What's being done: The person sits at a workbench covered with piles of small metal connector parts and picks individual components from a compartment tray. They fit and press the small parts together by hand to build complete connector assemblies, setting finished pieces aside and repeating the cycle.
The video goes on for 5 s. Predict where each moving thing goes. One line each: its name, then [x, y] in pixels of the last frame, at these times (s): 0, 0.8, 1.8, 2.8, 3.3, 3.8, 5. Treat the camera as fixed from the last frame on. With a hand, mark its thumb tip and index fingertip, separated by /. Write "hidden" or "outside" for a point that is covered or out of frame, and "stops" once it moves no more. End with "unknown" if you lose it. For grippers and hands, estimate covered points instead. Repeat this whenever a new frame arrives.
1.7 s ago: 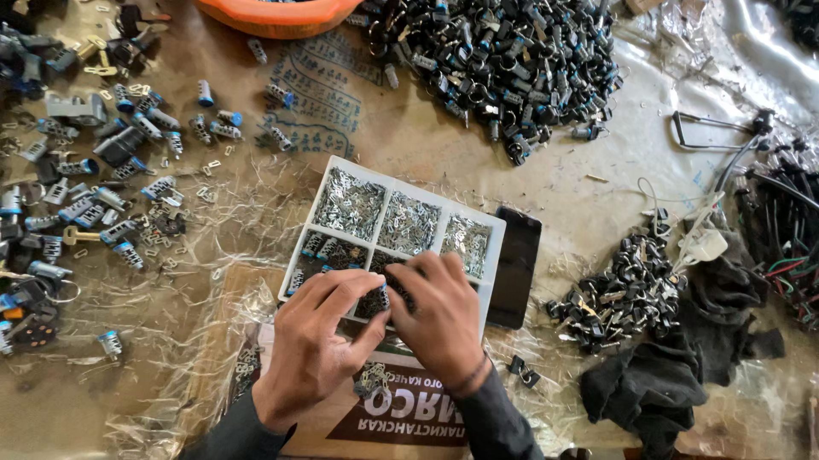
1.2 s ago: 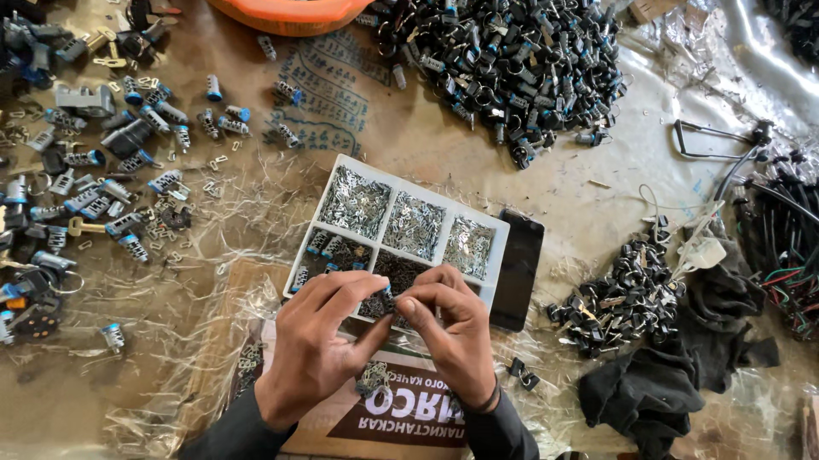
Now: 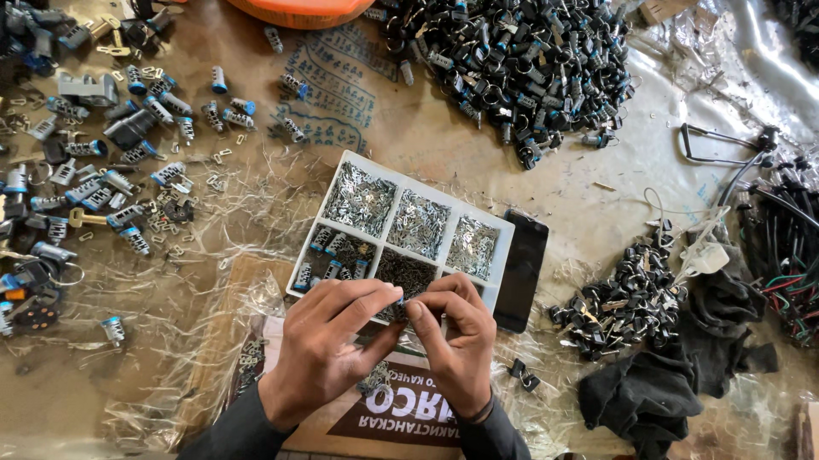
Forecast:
grey lock cylinder with blue cap: [398, 310] [401, 312] [401, 316] [385, 294] [386, 297] [392, 307] [397, 312]
left hand: [397, 326]/[394, 291] [402, 329]/[397, 294] [400, 335]/[392, 296] [383, 314]/[376, 275] [385, 317]/[376, 277] [383, 324]/[384, 287] [396, 329]/[392, 290]
right hand: [413, 305]/[414, 306] [418, 309]/[416, 311] [418, 312]/[413, 311] [403, 278]/[410, 270] [409, 303]/[406, 298] [403, 315]/[405, 304] [415, 314]/[415, 307]

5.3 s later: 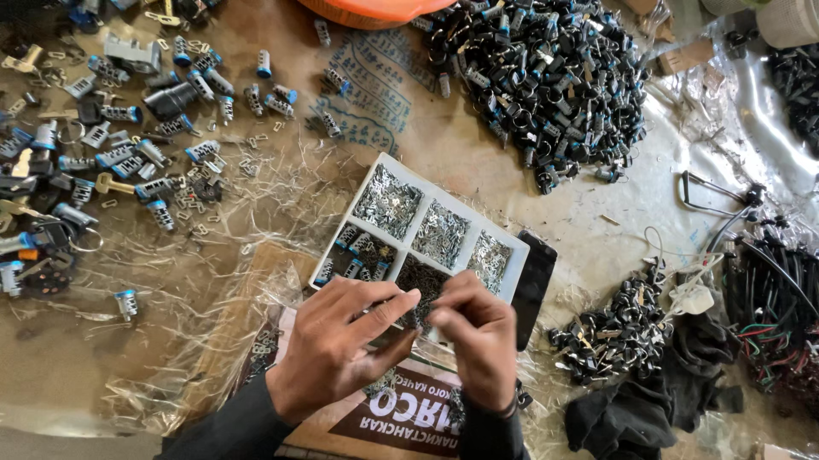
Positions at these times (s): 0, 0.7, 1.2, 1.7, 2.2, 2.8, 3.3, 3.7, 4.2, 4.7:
grey lock cylinder with blue cap: [410, 313] [409, 308] [413, 314] [413, 317] [412, 308] [415, 312] [411, 334] [407, 351] [387, 353] outside
left hand: [407, 332]/[411, 292] [407, 325]/[411, 285] [414, 328]/[404, 294] [411, 333]/[412, 295] [411, 327]/[406, 290] [407, 328]/[415, 293] [395, 329]/[412, 307] [406, 365]/[408, 332] [392, 377]/[383, 320] outside/[408, 459]
right hand: [421, 313]/[430, 302] [430, 288]/[437, 276] [428, 306]/[425, 310] [423, 314]/[426, 311] [424, 279]/[431, 278] [428, 315]/[428, 305] [413, 329]/[416, 317] [414, 360]/[417, 325] [430, 459]/[459, 443] outside

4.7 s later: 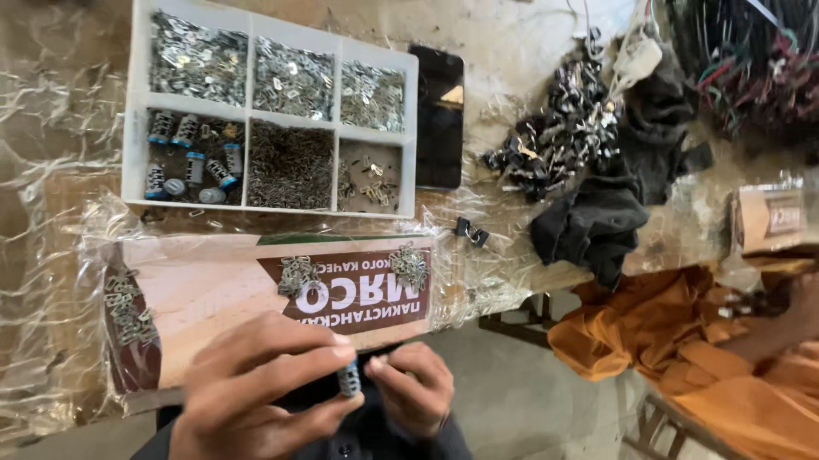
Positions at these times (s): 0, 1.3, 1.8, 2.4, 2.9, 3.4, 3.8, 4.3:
grey lock cylinder with blue cap: [348, 376] [333, 372] [115, 396] [272, 382] [230, 374] [179, 394] [294, 369] [298, 368]
left hand: [354, 393]/[342, 348] [330, 394]/[319, 349] [141, 411]/[72, 381] [281, 405]/[249, 358] [234, 396]/[196, 357] [199, 400]/[152, 363] [297, 392]/[276, 348] [304, 391]/[281, 343]
right hand: [371, 370]/[383, 359] [358, 358]/[356, 335] [228, 381]/[219, 320] [316, 372]/[316, 360] [282, 359]/[288, 336] [302, 387]/[288, 367] [349, 346]/[356, 338] [321, 362]/[327, 356]

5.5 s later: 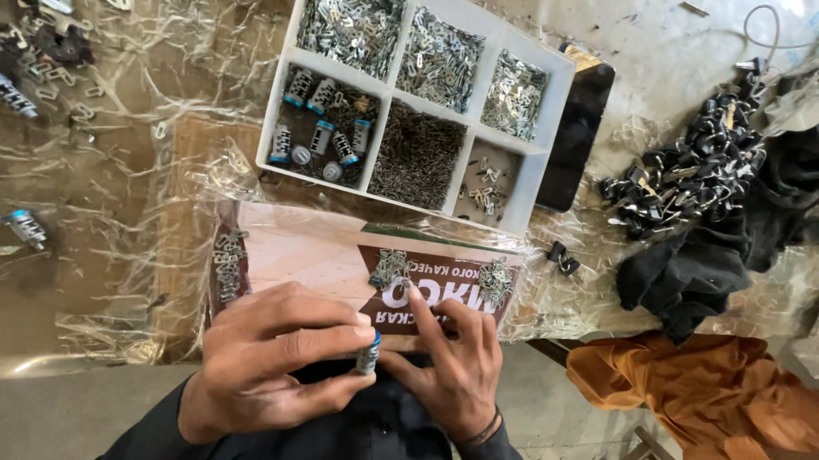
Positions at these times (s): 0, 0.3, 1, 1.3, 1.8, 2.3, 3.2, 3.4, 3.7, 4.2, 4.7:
grey lock cylinder with blue cap: [367, 354] [381, 357] [393, 375] [391, 356] [394, 355] [409, 368] [403, 363] [416, 381] [403, 372] [402, 361] [373, 347]
left hand: [364, 371]/[360, 327] [373, 375]/[377, 333] [385, 396]/[395, 347] [388, 379]/[387, 331] [389, 374]/[384, 331] [398, 385]/[405, 347] [398, 382]/[402, 336] [404, 402]/[412, 353] [397, 398]/[399, 348] [389, 382]/[398, 345] [369, 368]/[368, 326]
right hand: [385, 354]/[418, 301] [384, 352]/[419, 302] [397, 406]/[402, 391] [432, 309]/[440, 306] [410, 371]/[418, 360] [412, 375]/[419, 358] [424, 373]/[431, 368] [419, 398]/[424, 392] [421, 364]/[440, 358] [407, 374]/[423, 361] [390, 326]/[417, 285]

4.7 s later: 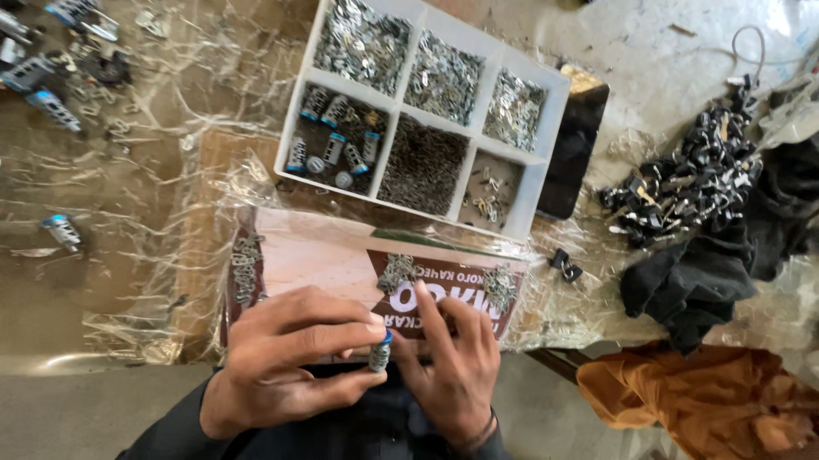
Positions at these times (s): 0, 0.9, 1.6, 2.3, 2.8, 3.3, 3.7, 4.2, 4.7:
grey lock cylinder with blue cap: [380, 351] [413, 379] [433, 351] [416, 333] [389, 314] hidden hidden hidden hidden
black-headed keys on a ring: [564, 264] [564, 264] [564, 264] [461, 341] [422, 309] hidden hidden hidden hidden
black-headed keys on a ring: hidden hidden hidden hidden hidden hidden hidden [684, 180] [480, 312]
left hand: [376, 373]/[376, 330] [408, 401]/[411, 353] [394, 377]/[426, 342] [404, 346]/[417, 318] [377, 332]/[379, 302] [311, 290]/[292, 267] [276, 287]/[266, 256] [312, 287]/[304, 263] [395, 311]/[409, 270]
right hand: [396, 335]/[423, 294] [419, 391]/[435, 382] [455, 341]/[472, 322] [454, 352]/[463, 331] [414, 320]/[412, 297] [574, 141]/[575, 95] [623, 168]/[663, 149] [671, 177]/[687, 168] [492, 313]/[502, 290]

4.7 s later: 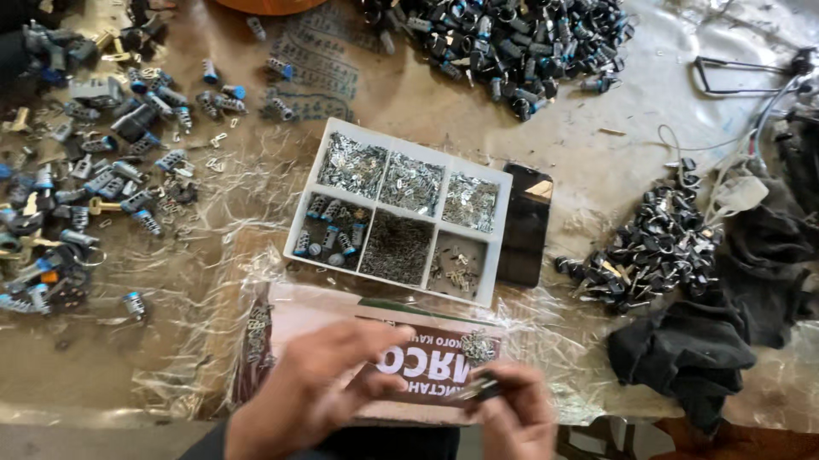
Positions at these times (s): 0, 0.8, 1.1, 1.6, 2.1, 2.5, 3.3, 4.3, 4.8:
black-headed keys on a ring: [479, 388] [415, 396] [426, 406] [567, 335] [553, 324] stops
grey lock cylinder with blue cap: [330, 236] [330, 236] [330, 236] [330, 236] [336, 230] [340, 226] [422, 342] [398, 261] [398, 268]
left hand: [389, 380]/[397, 341] [390, 408]/[387, 394] [392, 400]/[391, 392] [322, 245]/[321, 220] [341, 251]/[340, 234] [340, 237]/[342, 224] [407, 368]/[415, 321] [400, 283]/[390, 242] [397, 285]/[399, 249]
right hand: [492, 391]/[500, 367] [427, 405]/[433, 377] [444, 409]/[446, 388] [557, 313]/[561, 305] outside/[573, 420] [772, 436]/[798, 396] [436, 353]/[445, 333] [420, 263]/[417, 254] [420, 274]/[416, 261]

